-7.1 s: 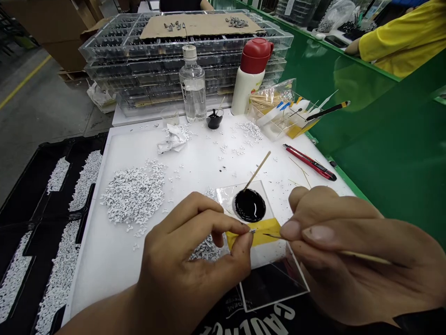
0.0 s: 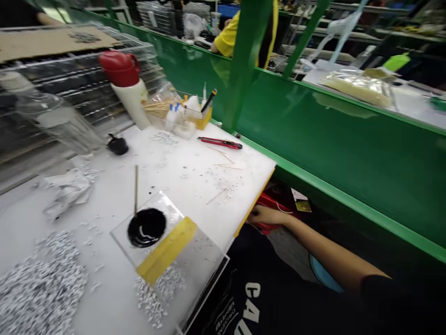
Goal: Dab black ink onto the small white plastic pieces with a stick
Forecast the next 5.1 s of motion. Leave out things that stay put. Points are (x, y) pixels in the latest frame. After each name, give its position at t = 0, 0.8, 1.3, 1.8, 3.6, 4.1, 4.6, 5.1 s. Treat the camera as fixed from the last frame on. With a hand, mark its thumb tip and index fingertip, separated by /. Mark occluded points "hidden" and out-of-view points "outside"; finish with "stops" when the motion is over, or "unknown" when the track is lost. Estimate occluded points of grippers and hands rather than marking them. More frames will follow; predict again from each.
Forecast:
thin ink-tipped wooden stick: (217, 195) (212, 198) (222, 172) (215, 186) (209, 188) (195, 198) (192, 203) (195, 216)
small white plastic piece: hidden hidden hidden (128, 268) (148, 266) (148, 256) (150, 251) (152, 253)
right hand: (240, 224)/(239, 221) (212, 193)/(215, 201) (203, 182)/(211, 173) (189, 199)/(206, 189) (139, 231)/(130, 227) (138, 238)/(126, 226) (128, 236)/(129, 228) unknown

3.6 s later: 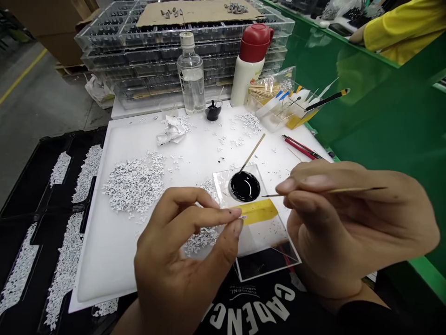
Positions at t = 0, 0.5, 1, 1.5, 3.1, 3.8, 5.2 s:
thin ink-tipped wooden stick: (328, 192) (297, 191) (291, 193) (322, 209) (311, 213) (298, 196) (309, 215)
small white plastic piece: (243, 217) (240, 209) stops
right hand: (279, 189)/(302, 183) (253, 192)/(270, 179) (251, 186)/(257, 181) (254, 210)/(292, 193) (254, 215)/(267, 199) (249, 188)/(256, 174) (246, 219)/(260, 200)

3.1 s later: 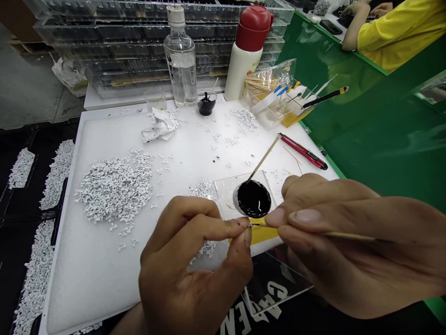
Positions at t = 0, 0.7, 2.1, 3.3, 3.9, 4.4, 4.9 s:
thin ink-tipped wooden stick: (331, 234) (314, 209) (329, 235) (329, 237) hidden (313, 211) (310, 211)
right hand: (269, 244)/(288, 225) (260, 206)/(276, 196) (259, 247)/(278, 226) unknown

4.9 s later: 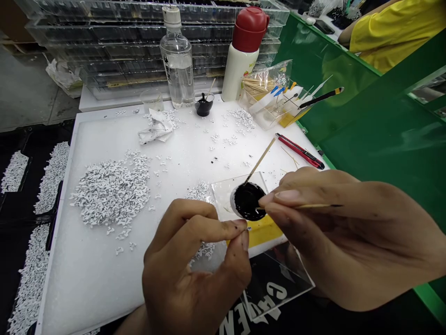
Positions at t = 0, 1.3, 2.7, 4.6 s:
right hand: (260, 206)/(267, 195) (267, 235)/(298, 216) (259, 235)/(276, 218) (298, 186)/(300, 179)

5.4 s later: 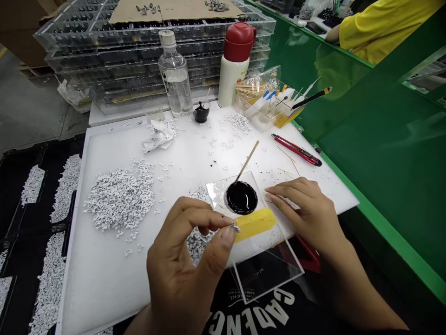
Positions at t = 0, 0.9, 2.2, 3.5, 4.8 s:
small white plastic piece: (236, 227) (228, 234) (236, 227) stops
short wooden toothpick: (287, 172) (291, 172) (245, 242) (244, 236) (246, 236)
left hand: (220, 223)/(232, 230) (214, 225)/(223, 239) (225, 223)/(232, 232) stops
right hand: (271, 195)/(266, 194) (281, 169)/(287, 171) (251, 237)/(254, 242) (248, 231)/(251, 239) (249, 229)/(249, 232)

